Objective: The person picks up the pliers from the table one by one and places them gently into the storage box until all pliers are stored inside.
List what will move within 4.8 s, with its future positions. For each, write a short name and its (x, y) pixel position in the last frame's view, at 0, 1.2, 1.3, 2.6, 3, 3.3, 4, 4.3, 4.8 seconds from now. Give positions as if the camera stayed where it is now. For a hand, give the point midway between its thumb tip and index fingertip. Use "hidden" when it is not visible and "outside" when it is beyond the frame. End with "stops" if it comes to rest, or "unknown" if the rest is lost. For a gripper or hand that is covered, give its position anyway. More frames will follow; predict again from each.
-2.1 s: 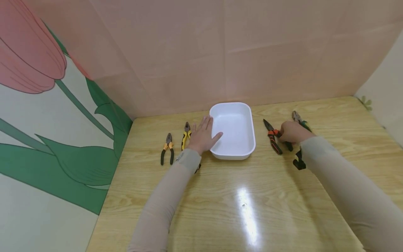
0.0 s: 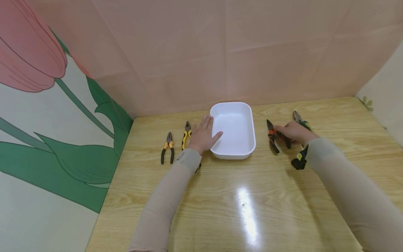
red and black needle-nose pliers: (273, 134) (273, 133) (273, 133) (270, 130) (270, 128) (271, 126) (270, 122) (267, 119) (262, 118)
right hand: (285, 135) (284, 134) (284, 134) (281, 130) (281, 129) (281, 126) (280, 121) (278, 118) (272, 117)

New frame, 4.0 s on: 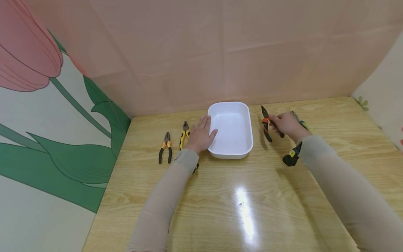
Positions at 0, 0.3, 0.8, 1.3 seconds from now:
red and black needle-nose pliers: (267, 122) (264, 119) (260, 118) (253, 116)
right hand: (277, 121) (275, 118) (270, 117) (264, 115)

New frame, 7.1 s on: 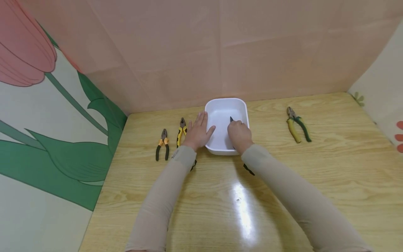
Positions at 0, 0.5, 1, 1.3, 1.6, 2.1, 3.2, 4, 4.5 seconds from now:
right hand: (242, 128) (242, 129) (241, 131) (240, 133) (239, 133) (239, 133) (237, 127) (238, 121) (240, 120)

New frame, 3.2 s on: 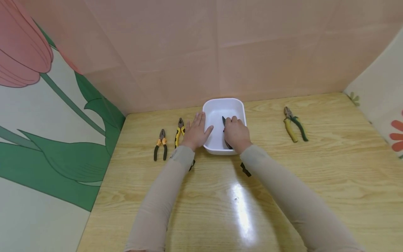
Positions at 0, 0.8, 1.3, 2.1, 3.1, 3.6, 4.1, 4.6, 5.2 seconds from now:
right hand: (234, 126) (236, 121) (238, 120) (241, 123) (253, 121) (260, 118) (269, 117) (280, 115) (293, 112)

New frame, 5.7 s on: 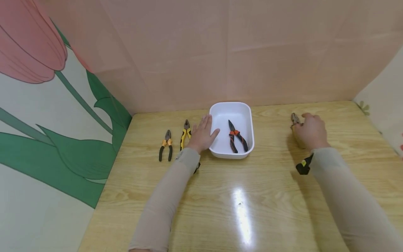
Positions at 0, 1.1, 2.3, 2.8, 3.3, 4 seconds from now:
right hand: (308, 120) (315, 134) (318, 135) (319, 134) (317, 135) (315, 137)

